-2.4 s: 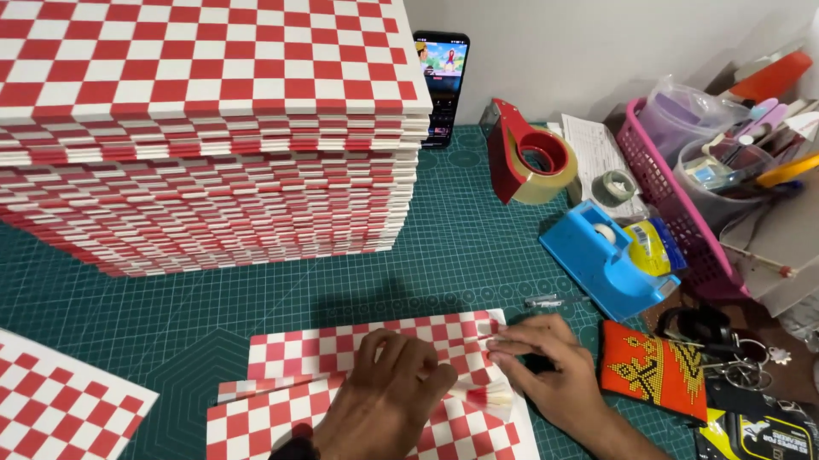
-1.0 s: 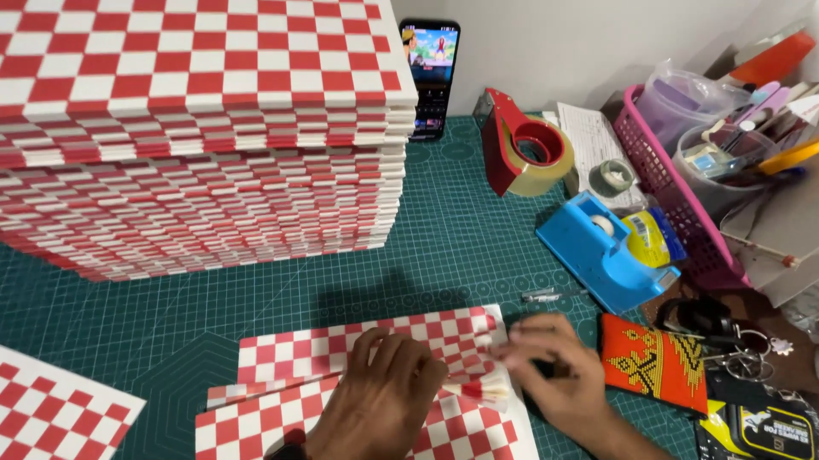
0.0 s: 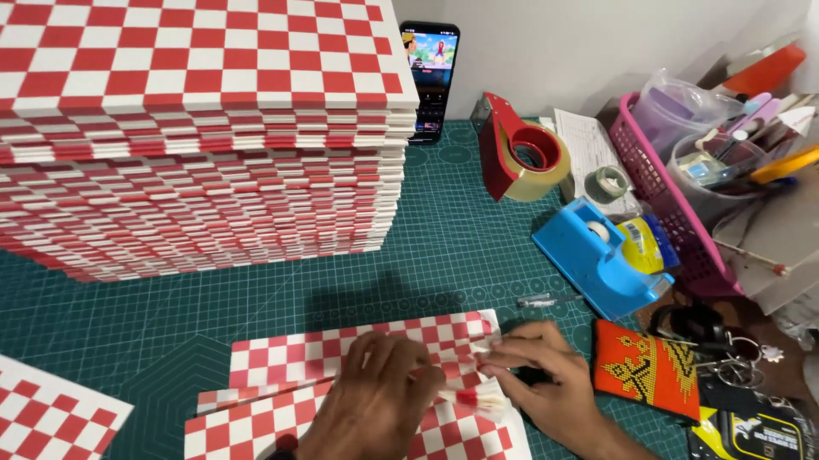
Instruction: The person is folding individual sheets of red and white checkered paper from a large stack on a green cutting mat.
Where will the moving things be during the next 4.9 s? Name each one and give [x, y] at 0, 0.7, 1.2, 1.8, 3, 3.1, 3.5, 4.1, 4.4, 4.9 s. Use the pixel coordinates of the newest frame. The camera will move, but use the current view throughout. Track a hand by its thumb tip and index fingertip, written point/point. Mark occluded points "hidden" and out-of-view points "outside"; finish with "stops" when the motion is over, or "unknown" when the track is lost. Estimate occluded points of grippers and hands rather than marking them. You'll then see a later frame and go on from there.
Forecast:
left hand: [423, 391]/[427, 387] [426, 397]/[426, 390] [401, 381]/[428, 377] [418, 386]/[434, 385] [414, 376]/[426, 381] [417, 379]/[432, 378] [410, 372]/[423, 383] [416, 372]/[423, 383] stops
right hand: [490, 373]/[496, 340] [497, 375]/[507, 334] [495, 376]/[502, 341] [498, 373]/[512, 330] [499, 361]/[503, 324] [488, 362]/[496, 320] [500, 365]/[507, 331] [498, 370]/[506, 339] [488, 369]/[492, 332] [488, 364]/[490, 332]

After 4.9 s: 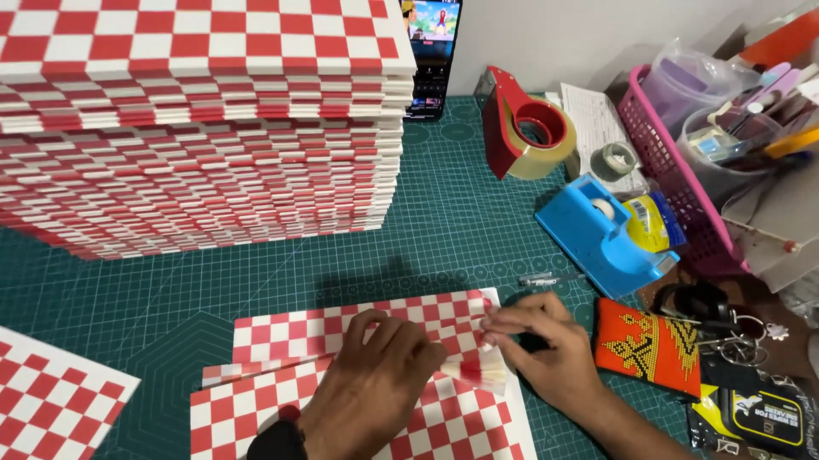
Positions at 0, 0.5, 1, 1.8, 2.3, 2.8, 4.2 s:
bundle of red and white checkered paper sheets: [358, 410] [357, 413] [356, 413] [354, 415] [366, 412] [366, 425] outside
left hand: [418, 352]/[428, 359] [415, 354]/[431, 355] [414, 357]/[429, 362] [418, 368]/[434, 359] [420, 358]/[437, 361] [446, 395]/[454, 389] outside
right hand: [489, 342]/[491, 310] [489, 342]/[493, 303] [487, 341]/[492, 317] [487, 347]/[492, 319] [508, 399]/[515, 356] [496, 443]/[469, 374] outside/[479, 411]

